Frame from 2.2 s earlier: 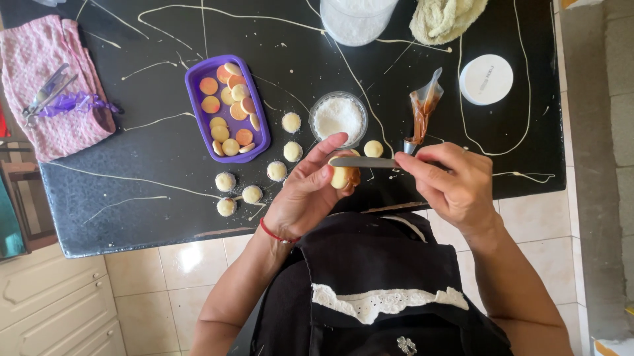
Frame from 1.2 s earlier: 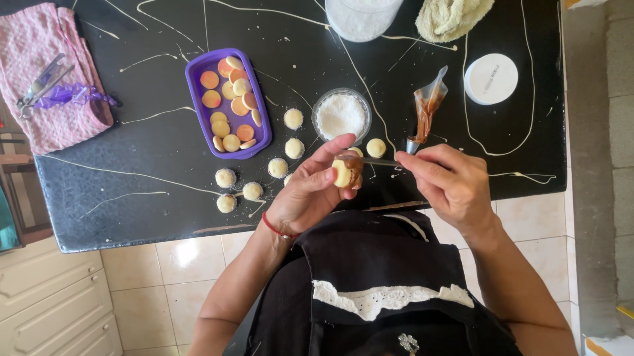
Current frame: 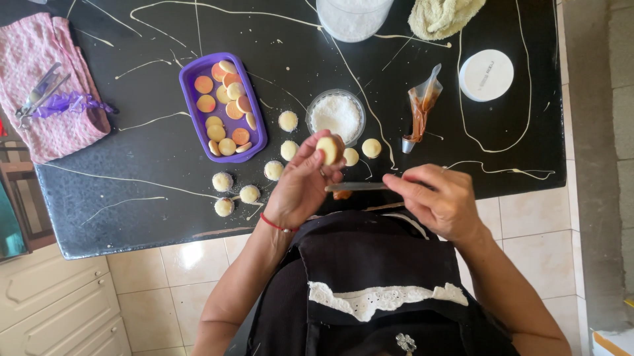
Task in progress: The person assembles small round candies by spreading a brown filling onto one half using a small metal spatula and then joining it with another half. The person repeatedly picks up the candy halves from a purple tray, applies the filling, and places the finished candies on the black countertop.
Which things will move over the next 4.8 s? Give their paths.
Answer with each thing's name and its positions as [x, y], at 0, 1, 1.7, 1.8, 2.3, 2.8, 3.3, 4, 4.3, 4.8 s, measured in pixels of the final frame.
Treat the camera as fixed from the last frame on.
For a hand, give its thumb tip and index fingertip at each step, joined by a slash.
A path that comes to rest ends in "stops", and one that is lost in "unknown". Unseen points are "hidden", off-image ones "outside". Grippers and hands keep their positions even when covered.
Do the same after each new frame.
small metal spatula: [363, 186] [423, 163] [424, 162] [425, 162] [423, 160] [414, 164] [423, 162] [392, 172] [381, 181] [380, 186]
round filled sandwich cookie: [330, 150] hidden hidden hidden [332, 129] [328, 180] hidden hidden hidden hidden
round filled sandwich cookie: [350, 156] [350, 156] [350, 156] [350, 156] [350, 156] [350, 156] [350, 156] [355, 175] [355, 184] [356, 186]
left hand: [322, 153]/[331, 134] [313, 121]/[345, 99] [317, 124]/[344, 104] [317, 125]/[346, 101] [328, 140]/[339, 103] [329, 188]/[325, 164] [354, 157]/[333, 153] [361, 176]/[360, 161] [350, 186]/[362, 172] [347, 185]/[368, 171]
right hand: [404, 188]/[385, 179] [456, 174]/[445, 165] [457, 175]/[445, 165] [460, 175]/[447, 164] [456, 171]/[444, 161] [446, 172]/[433, 165] [455, 173]/[441, 164] [417, 178]/[404, 171] [406, 187]/[393, 177] [404, 191]/[394, 178]

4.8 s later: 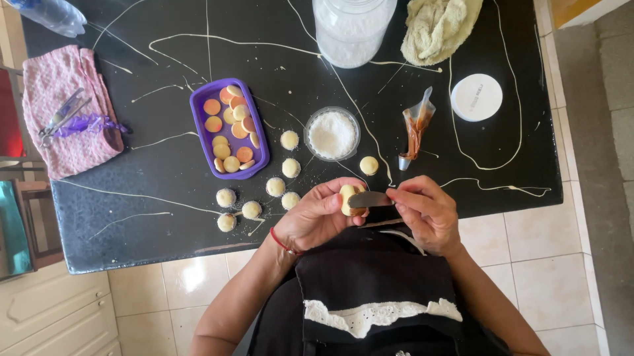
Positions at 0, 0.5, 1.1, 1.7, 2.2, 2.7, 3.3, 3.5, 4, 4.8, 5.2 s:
small metal spatula: [374, 199] [378, 184] [377, 180] [369, 183] [368, 186] [372, 180] [368, 189] [371, 185] [362, 205] [415, 183] [420, 183]
round filled sandwich cookie: [352, 200] [349, 199] [348, 189] [344, 187] [346, 189] [345, 186] [341, 180] [342, 183] [334, 162] [327, 148] [324, 143]
left hand: [342, 198]/[364, 186] [337, 197]/[358, 177] [336, 189]/[350, 157] [332, 187]/[348, 157] [336, 189]/[349, 159] [335, 189]/[348, 163] [332, 183]/[344, 158] [333, 187]/[346, 159] [330, 164]/[330, 151] [321, 129]/[334, 121] [315, 150]/[334, 122]
right hand: [397, 204]/[387, 191] [420, 188]/[403, 181] [416, 184]/[397, 177] [411, 188]/[392, 179] [416, 190]/[395, 181] [414, 184]/[394, 176] [414, 192]/[393, 184] [413, 187]/[392, 179] [395, 204]/[378, 199] [440, 198]/[427, 188] [445, 197]/[432, 187]

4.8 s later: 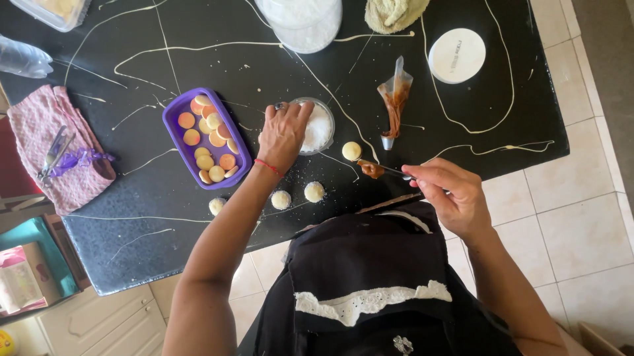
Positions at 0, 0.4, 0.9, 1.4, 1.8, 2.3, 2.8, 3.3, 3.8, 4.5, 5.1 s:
small metal spatula: [388, 169] [394, 168] [396, 167] [401, 165] [386, 169] [406, 168] [422, 167] [410, 166] [365, 189] [347, 181] [351, 181]
round filled sandwich cookie: [305, 141] [304, 134] [297, 147] [288, 163] [306, 172] stops
round filled sandwich cookie: [352, 151] [352, 151] [352, 151] [352, 151] [352, 151] [352, 151] [360, 153] [364, 165] [347, 190] [326, 199] [316, 189]
left hand: [297, 122]/[308, 111] [296, 143]/[309, 112] [297, 136]/[318, 114] [302, 161]/[284, 147] [312, 171]/[296, 165] [349, 157]/[351, 133] [358, 158]/[355, 132] [373, 174]/[366, 157] [338, 194]/[361, 170] [321, 202]/[339, 162] [307, 194]/[322, 151]
right hand: [417, 180]/[402, 171] [422, 179]/[407, 170] [425, 178]/[410, 170] [429, 175]/[416, 167] [413, 175]/[400, 167] [433, 178]/[419, 169] [451, 177]/[435, 168] [439, 177]/[424, 170] [392, 191]/[381, 180] [391, 176]/[372, 172] [399, 180]/[375, 173]

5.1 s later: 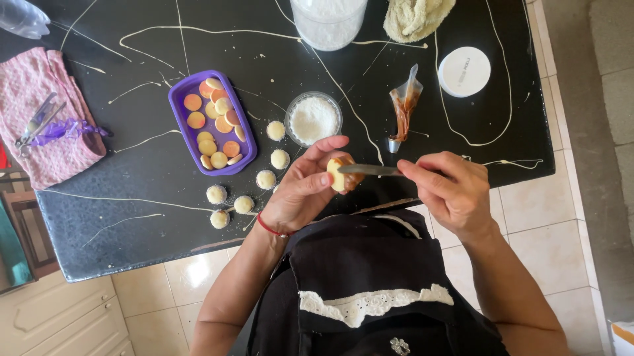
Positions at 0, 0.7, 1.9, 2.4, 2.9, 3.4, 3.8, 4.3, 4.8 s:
small metal spatula: [373, 170] [369, 179] [368, 168] [368, 165] [403, 169] [413, 167] [414, 168] [424, 161] [439, 125]
round filled sandwich cookie: [341, 174] [330, 172] [334, 172] [330, 159] [315, 129] [322, 126] [327, 124] [328, 120] [329, 116]
left hand: [330, 179]/[344, 140] [322, 178]/[344, 144] [324, 174]/[339, 143] [320, 165]/[333, 143] [314, 140]/[317, 107] [306, 125]/[325, 105] [315, 129]/[330, 108] [301, 122]/[316, 107] [303, 125]/[317, 115]
right hand: [421, 172]/[399, 163] [416, 177]/[392, 169] [414, 168]/[393, 162] [408, 167]/[388, 160] [427, 178]/[411, 168] [436, 174]/[424, 164] [437, 176]/[424, 166] [446, 171]/[434, 159] [459, 150]/[446, 136]

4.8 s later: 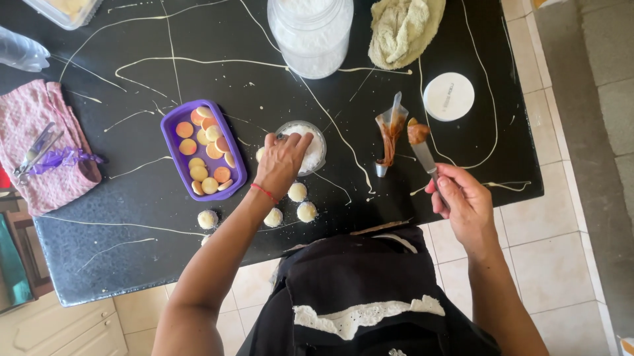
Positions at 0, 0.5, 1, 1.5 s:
small metal spatula: [424, 155] outside hidden hidden
round filled sandwich cookie: [311, 154] [310, 155] [317, 156] [340, 185]
left hand: [294, 151]/[308, 141] [309, 163]/[310, 141] [317, 164]/[316, 142] [337, 191]/[333, 169]
right hand: [444, 180]/[432, 166] outside unknown

